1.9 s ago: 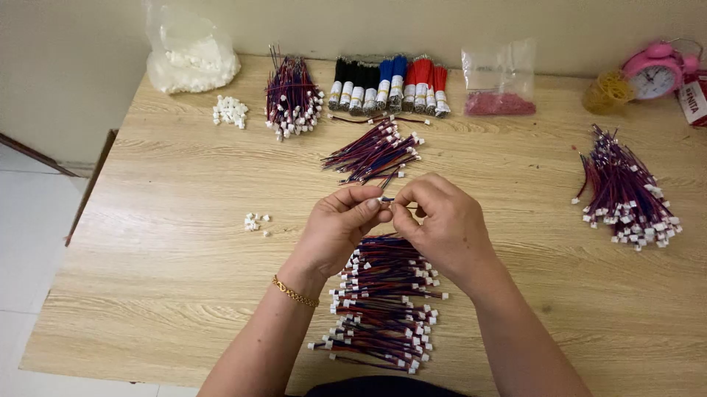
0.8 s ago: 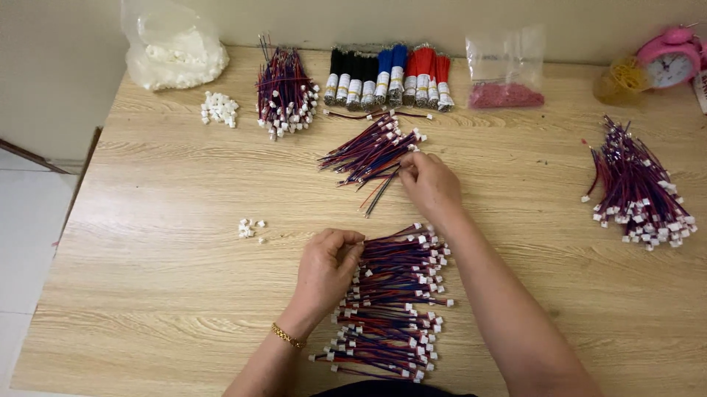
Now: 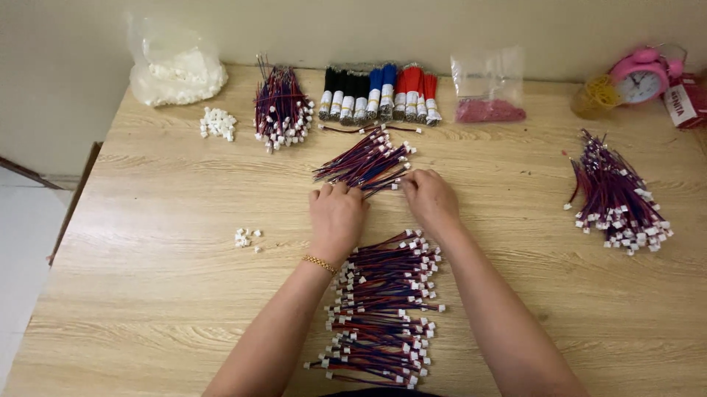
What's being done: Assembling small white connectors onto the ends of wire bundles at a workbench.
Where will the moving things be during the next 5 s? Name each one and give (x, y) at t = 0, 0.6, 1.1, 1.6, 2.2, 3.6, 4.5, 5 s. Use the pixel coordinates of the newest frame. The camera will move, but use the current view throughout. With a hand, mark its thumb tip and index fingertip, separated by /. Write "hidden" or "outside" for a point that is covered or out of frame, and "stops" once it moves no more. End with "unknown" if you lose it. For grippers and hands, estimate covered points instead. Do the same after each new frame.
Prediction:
red and blue wire lead with white plug: (381, 185) (379, 184) (379, 197) (400, 197) (399, 211) (389, 222) (395, 223) (395, 221)
left hand: (365, 202)/(357, 201) (374, 194)/(368, 172) (394, 207)/(400, 205) (361, 204)/(367, 204) (360, 207)/(365, 200) (260, 243)/(255, 235) (355, 203)/(365, 198) (359, 206)/(368, 205)
right hand: (403, 190)/(403, 186) (399, 186)/(401, 176) (392, 206)/(395, 188) (439, 181)/(451, 163) (391, 208)/(389, 209) (380, 219)/(378, 221) (381, 226)/(381, 229) (379, 220)/(383, 225)

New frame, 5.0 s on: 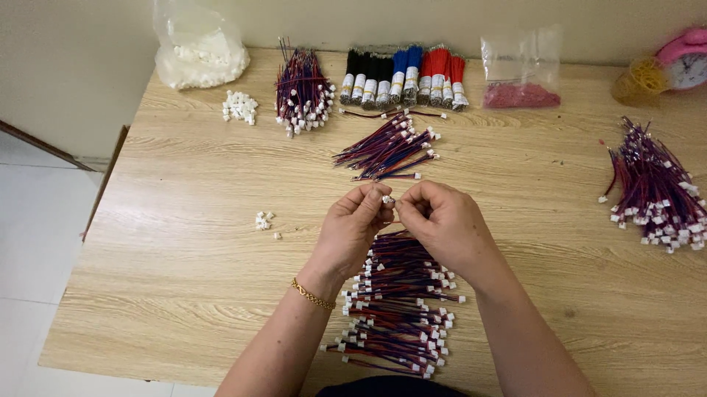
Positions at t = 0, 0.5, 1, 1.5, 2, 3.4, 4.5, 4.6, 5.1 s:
red and blue wire lead with white plug: (415, 206) (416, 205) (414, 200) (412, 200) (413, 197) (396, 221) stops
red and blue wire lead with white plug: (392, 176) (392, 176) (392, 176) (392, 176) (392, 176) (392, 180) (417, 195) (420, 193) (416, 207)
small white connector: (387, 200) (390, 201) (389, 192) (386, 192) (388, 190) hidden hidden (367, 218) (367, 218)
left hand: (378, 190)/(387, 190) (381, 190)/(388, 187) (381, 185)/(387, 183) (376, 181)/(385, 183) (379, 181)/(387, 180) (385, 203)/(386, 192) (393, 202)/(399, 207) (373, 201)/(378, 203) (390, 209)/(393, 210)
right hand: (398, 205)/(403, 211) (398, 204)/(405, 209) (400, 197)/(396, 201) (392, 201)/(395, 202) (405, 196)/(407, 203) (408, 186)/(412, 180) (445, 203)/(445, 175) (461, 197)/(462, 166) (402, 205)/(399, 207)

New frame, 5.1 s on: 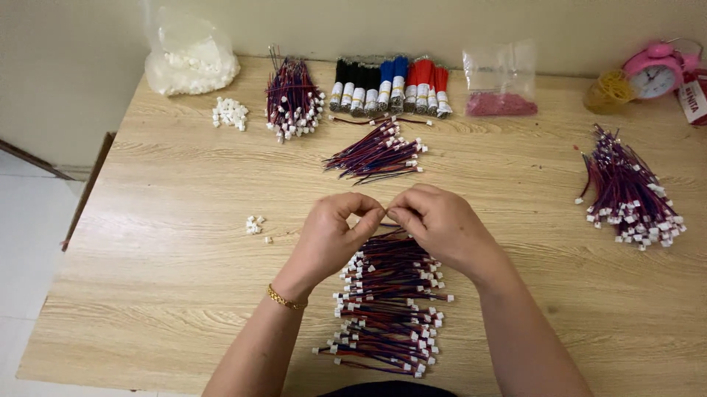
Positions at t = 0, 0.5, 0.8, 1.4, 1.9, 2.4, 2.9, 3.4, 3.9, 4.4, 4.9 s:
left hand: (382, 214)/(385, 216) (377, 209)/(379, 206) (382, 205)/(383, 203) (377, 201)/(380, 200) (374, 207)/(375, 201) (278, 244)/(274, 230) (294, 237)/(294, 229) (370, 217)/(375, 207) (368, 219)/(375, 210) (369, 221)/(374, 213) (363, 213)/(368, 205)
right hand: (393, 211)/(390, 213) (397, 211)/(397, 217) (400, 210)/(396, 216) (395, 206)/(395, 209) (387, 207)/(382, 206) (389, 220)/(388, 220) (384, 220)/(386, 222) (390, 224)/(394, 228) (386, 226)/(391, 231) (385, 226)/(392, 230) (385, 217)/(381, 213)

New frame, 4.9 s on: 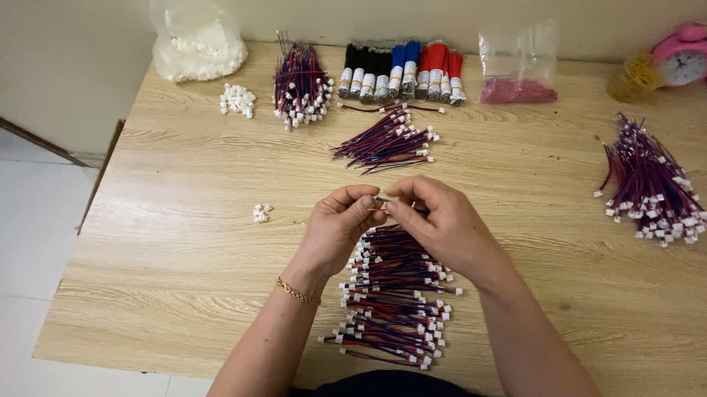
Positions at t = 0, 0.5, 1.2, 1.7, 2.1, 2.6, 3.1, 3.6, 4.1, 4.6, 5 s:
red and blue wire lead with white plug: (407, 205) (406, 207) (404, 214) (398, 220) stops
red and blue wire lead with white plug: (394, 165) (394, 165) (394, 165) (398, 166) (412, 173) (399, 198) (414, 191) (412, 198) (409, 191) (408, 191) (405, 200)
left hand: (371, 199)/(377, 191) (373, 198)/(380, 191) (380, 207)/(383, 200) (371, 212)/(370, 201) (387, 199)/(386, 177) (409, 202)/(413, 197) (377, 200)/(381, 204) (382, 199)/(384, 192) (385, 188)/(386, 186) (381, 184)/(384, 183) (373, 195)/(378, 194)
right hand: (394, 203)/(389, 199) (393, 203)/(401, 208) (388, 210)/(396, 211) (425, 170)/(432, 158) (439, 183)/(444, 173) (427, 199)/(423, 188) (440, 192)/(441, 176) (397, 200)/(396, 203) (397, 192)/(396, 198) (394, 189)/(394, 193) (389, 198)/(384, 195)

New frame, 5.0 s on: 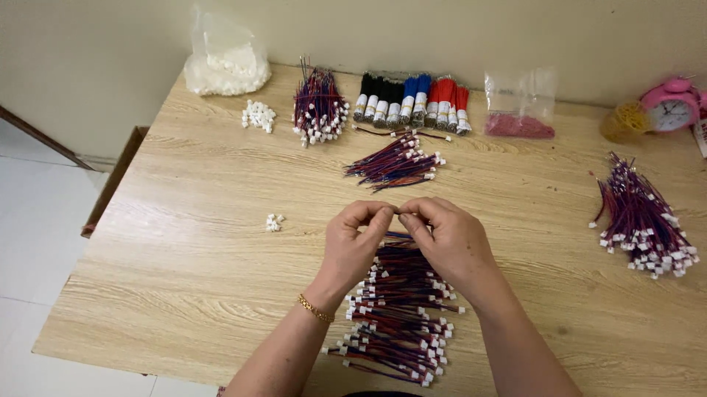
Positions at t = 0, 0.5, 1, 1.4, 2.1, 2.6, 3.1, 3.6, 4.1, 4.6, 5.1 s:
red and blue wire lead with white plug: (419, 216) (407, 215) (397, 217) (403, 219) (410, 241) (400, 237) (402, 233) (407, 214) (416, 194) (416, 192) (413, 186)
small white connector: hidden hidden hidden (358, 207) (382, 228) (372, 226) (374, 224) (378, 209) (388, 191) (392, 189) (385, 180)
left hand: (389, 210)/(394, 210) (357, 210)/(358, 199) (283, 219)/(280, 219) (360, 214)/(357, 202) (374, 230)/(377, 219) (367, 230)/(373, 215) (366, 227)/(374, 214) (372, 211)/(376, 200) (381, 192)/(384, 185) (385, 189)/(387, 182) (383, 185)/(385, 176)
right hand: (405, 214)/(400, 211) (397, 216)/(396, 218) (389, 217)/(387, 219) (392, 218)/(394, 222) (393, 241)/(399, 242) (384, 236)/(390, 240) (386, 231)/(392, 234) (392, 210)/(397, 214) (405, 188)/(408, 192) (406, 186)/(409, 188) (401, 181)/(402, 187)

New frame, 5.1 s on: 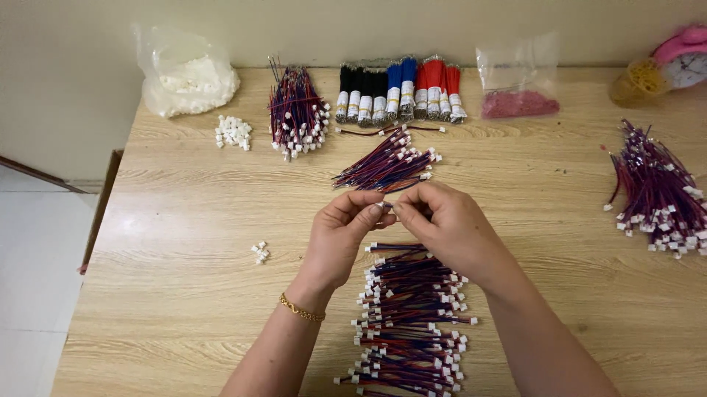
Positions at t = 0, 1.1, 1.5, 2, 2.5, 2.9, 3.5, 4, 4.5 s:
red and blue wire lead with white plug: (413, 210) (416, 215) (418, 219) (416, 226) (413, 239) (410, 246) (410, 255) stops
red and blue wire lead with white plug: hidden hidden hidden (402, 194) (402, 194) (397, 190) (404, 195) (407, 208) (428, 207)
small white connector: (381, 205) (384, 207) (387, 213) (389, 218) (389, 231) (386, 237) (381, 247) (376, 258) (376, 258)
left hand: (379, 208)/(381, 196) (377, 210)/(382, 198) (382, 215)/(386, 203) (388, 220)/(389, 208) (390, 233)/(392, 225) (380, 255)/(383, 251) (402, 209)/(394, 177) (415, 211)/(427, 203) (389, 215)/(393, 220)
right hand: (399, 209)/(401, 214) (397, 220)/(399, 222) (401, 218)/(410, 222) (400, 221)/(406, 228) (397, 237)/(404, 235) (424, 187)/(427, 175) (433, 192)/(429, 188) (427, 216)/(422, 213) (466, 209)/(473, 194)

